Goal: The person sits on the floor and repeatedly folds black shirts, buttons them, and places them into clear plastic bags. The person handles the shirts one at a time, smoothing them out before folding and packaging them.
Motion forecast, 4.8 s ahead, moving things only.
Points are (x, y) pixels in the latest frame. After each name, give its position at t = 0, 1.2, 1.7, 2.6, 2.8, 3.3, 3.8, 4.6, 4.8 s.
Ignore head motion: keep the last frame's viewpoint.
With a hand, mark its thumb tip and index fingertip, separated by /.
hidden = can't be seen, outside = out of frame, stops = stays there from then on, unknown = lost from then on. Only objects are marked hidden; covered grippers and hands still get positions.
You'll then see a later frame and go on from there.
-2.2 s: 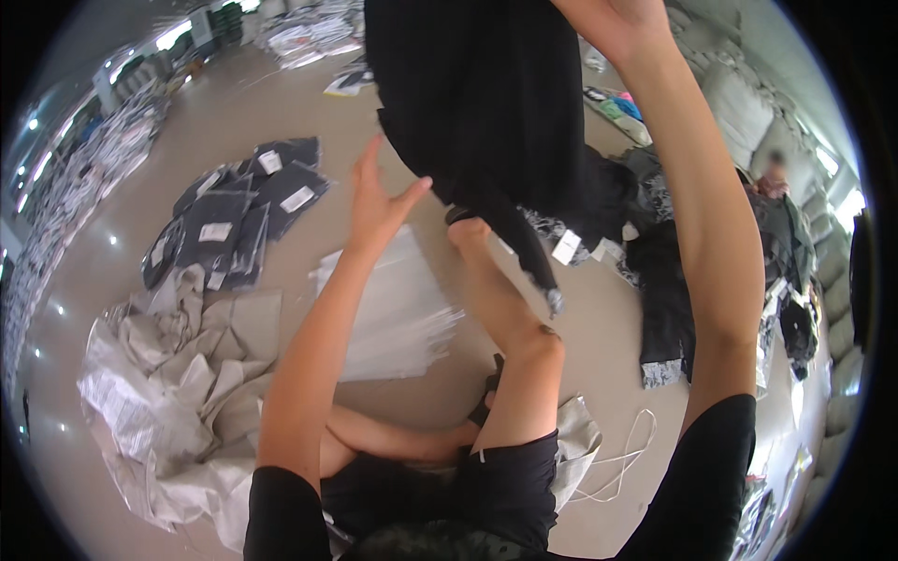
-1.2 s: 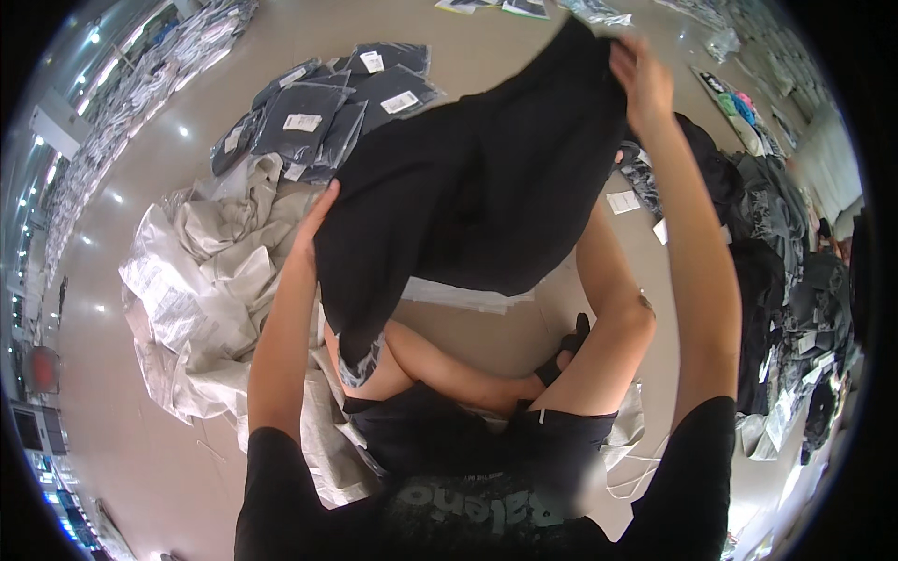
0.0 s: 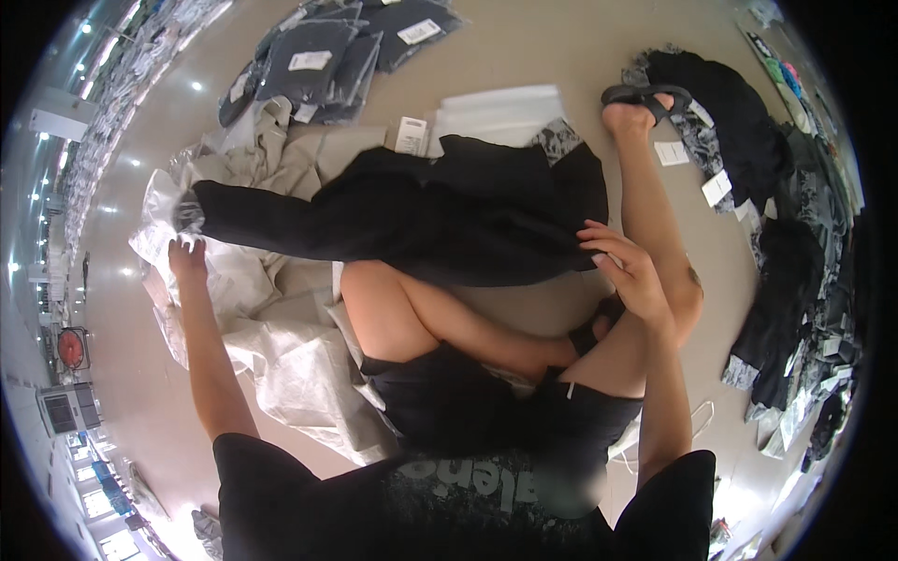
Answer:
black buttoned shirt with patterned cuffs: (442, 210) (444, 264) (443, 266) (443, 264) (440, 263) (449, 266) (458, 258) (471, 258) (484, 255)
left hand: (177, 240)/(178, 232) (377, 386)/(355, 377) (405, 326)/(405, 315) (410, 331)/(406, 322) (411, 331)/(409, 323) (411, 333)/(409, 328) (407, 329)/(406, 324) (398, 326)/(400, 319) (407, 321)/(412, 314)
right hand: (599, 259)/(585, 247) (476, 399)/(466, 389) (450, 324)/(454, 308) (438, 319)/(443, 314) (427, 329)/(428, 323) (426, 333)/(427, 326) (426, 335)/(422, 328) (414, 333)/(418, 328) (418, 326)/(421, 330)

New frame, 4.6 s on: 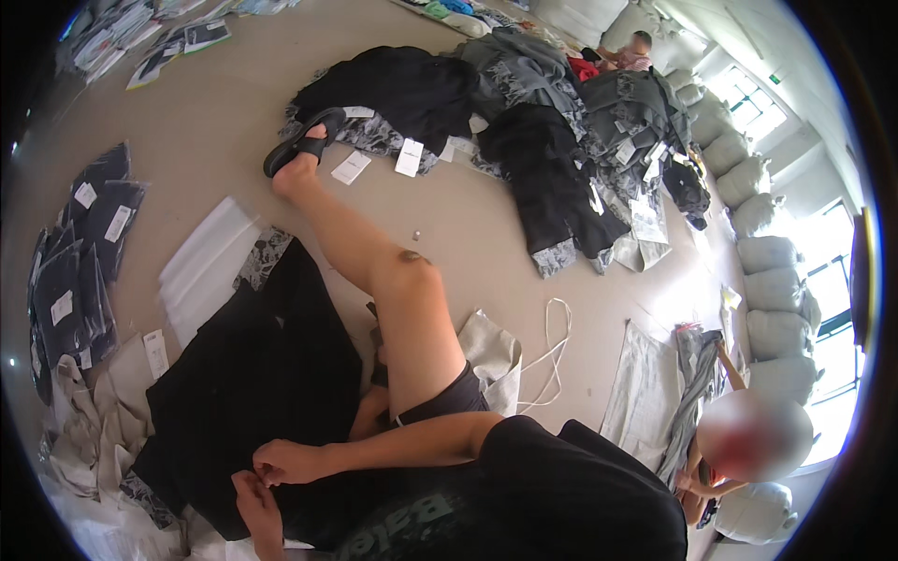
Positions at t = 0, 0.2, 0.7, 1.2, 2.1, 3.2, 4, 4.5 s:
black buttoned shirt with patterned cuffs: (255, 393) (262, 383) (234, 405) (234, 399) (252, 379) (258, 364) (255, 354) (250, 351)
left hand: (258, 484)/(254, 478) (259, 476)/(256, 469) (264, 466)/(256, 461) (266, 468)/(261, 470) (233, 414)/(233, 416) (224, 415)/(219, 410) stops
right hand: (270, 481)/(269, 475) (268, 474)/(273, 474) (263, 455)/(263, 456) (273, 446)/(276, 445) (244, 415)/(249, 410) (235, 409)/(235, 407) (230, 409)/(230, 410) (229, 418)/(232, 414)

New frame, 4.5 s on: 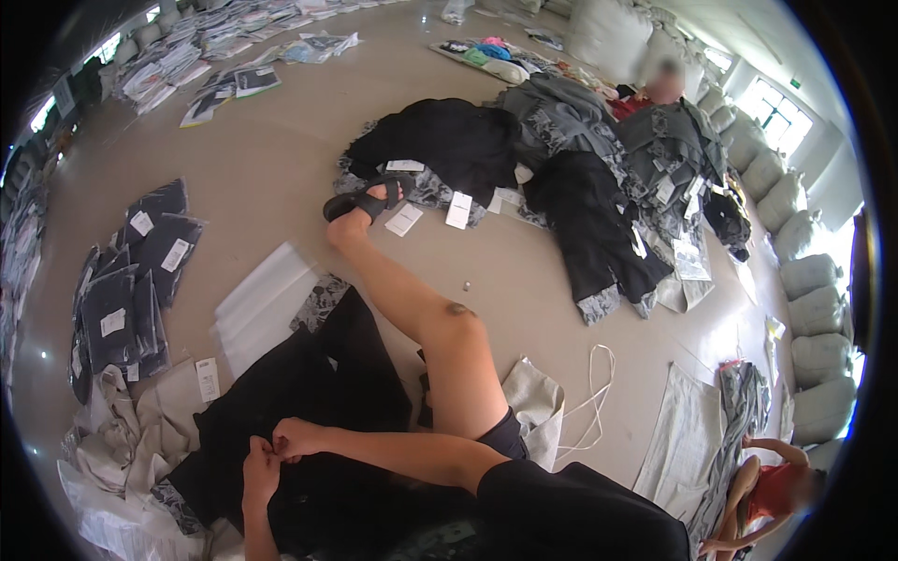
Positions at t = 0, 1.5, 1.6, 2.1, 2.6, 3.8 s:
black buttoned shirt with patterned cuffs: (302, 400) (286, 446) (280, 454) (271, 449) (206, 409) (190, 296)
left hand: (273, 457)/(266, 450) (279, 470)/(267, 470) (299, 516)/(282, 511) (272, 533)/(259, 530) (121, 468)/(121, 467) (83, 341)/(79, 337)
right hand: (277, 458)/(281, 454) (301, 445)/(294, 440) (321, 478)/(308, 470) (339, 468)/(325, 454) (237, 327)/(240, 304) (220, 142)/(249, 146)

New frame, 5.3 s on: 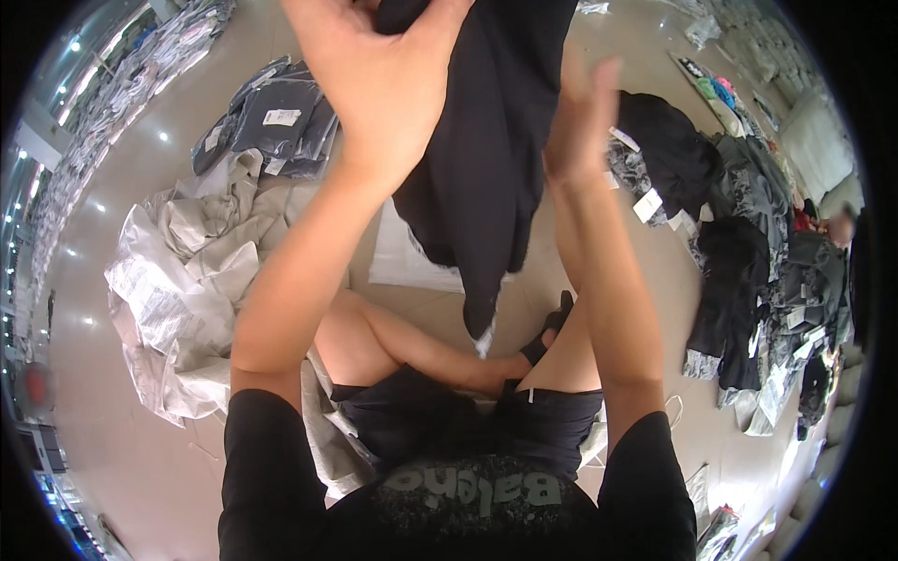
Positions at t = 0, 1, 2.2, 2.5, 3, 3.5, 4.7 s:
black buttoned shirt with patterned cuffs: (480, 147) (462, 216) (453, 216) (455, 212) (458, 221) (449, 221) (453, 268)
left hand: outside (458, 268)/(441, 265) (376, 221)/(377, 227) (458, 219)/(467, 202) (472, 230)/(475, 211) (456, 225)/(459, 210) (423, 274)/(408, 276)
right hand: (618, 62)/(559, 30) (497, 236)/(511, 225) (460, 259)/(464, 237) (462, 265)/(464, 241) (489, 137)/(505, 145) (490, 222)/(479, 210) (460, 246)/(467, 219)

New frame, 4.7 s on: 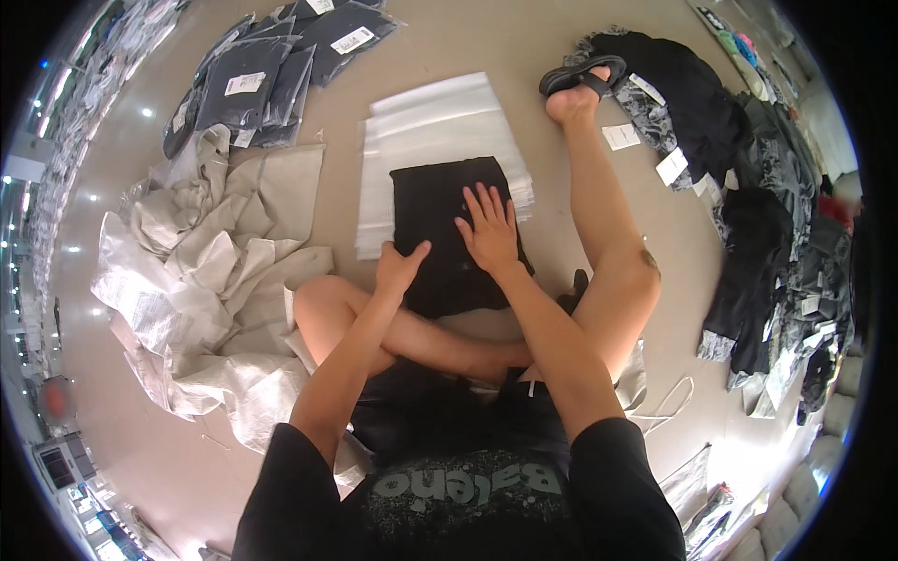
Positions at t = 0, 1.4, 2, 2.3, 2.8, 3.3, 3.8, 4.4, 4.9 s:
black buttoned shirt with patterned cuffs: (452, 236) (461, 207) (442, 228) (450, 229) (453, 232) (464, 210) (580, 157) (593, 235) (470, 310)
clear plastic bag: (438, 137) (438, 137) (438, 137) (438, 137) (438, 137) (438, 137) (438, 137) (434, 167) (432, 173)
left hand: (418, 244)/(402, 245) (433, 257)/(407, 249) (400, 230)/(391, 224) (410, 227)/(394, 226) (422, 232)/(403, 217) (481, 262)/(463, 222) (433, 200)/(430, 195) (427, 222)/(434, 215) (413, 230)/(415, 228)
right hand: (458, 214)/(465, 182) (464, 258)/(451, 217) (476, 230)/(472, 209) (470, 215)/(503, 197) (473, 218)/(483, 212) (452, 221)/(469, 217) (605, 139)/(588, 129) (609, 276)/(618, 239) (505, 304)/(468, 279)

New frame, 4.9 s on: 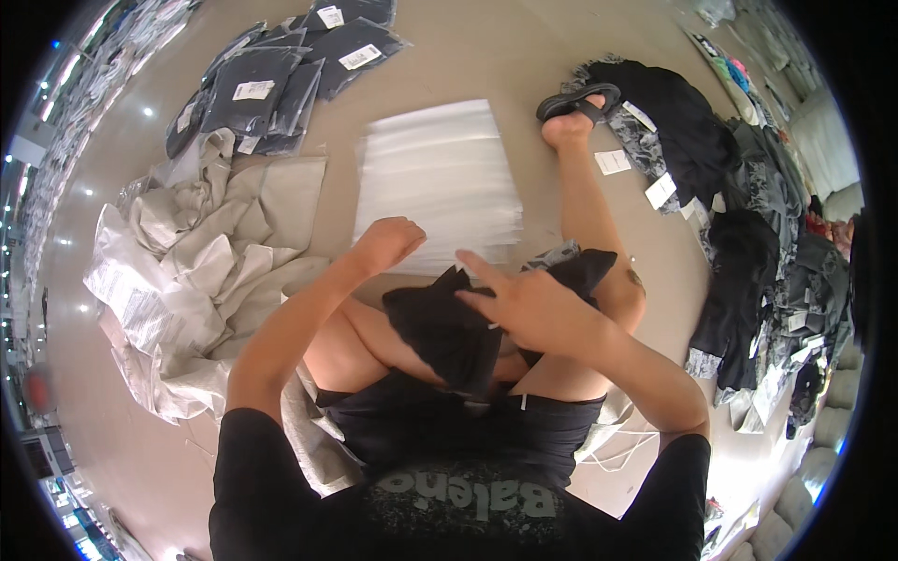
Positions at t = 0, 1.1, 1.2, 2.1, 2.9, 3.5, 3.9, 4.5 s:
black buttoned shirt with patterned cuffs: (470, 323) (447, 324) (437, 330) (424, 359) (429, 353) (411, 375) (411, 351) (418, 264)
clear plastic bag: (438, 189) (653, 204) (554, 213) (547, 232) (437, 256) (540, 275) (448, 259) (641, 323)
left hand: (414, 244)/(416, 243) (389, 282)/(394, 275) (406, 290)/(412, 285) (401, 313)/(402, 311) (327, 273)/(337, 264) (409, 302)/(412, 290) (343, 246)/(350, 238) (448, 307)/(471, 297)
right hand: (503, 318)/(470, 292) (460, 315)/(452, 306) (451, 319)/(444, 310) (453, 341)/(442, 331) (469, 349)/(447, 326) (451, 370)/(419, 337) (438, 360)/(425, 324) (428, 284)/(441, 272)

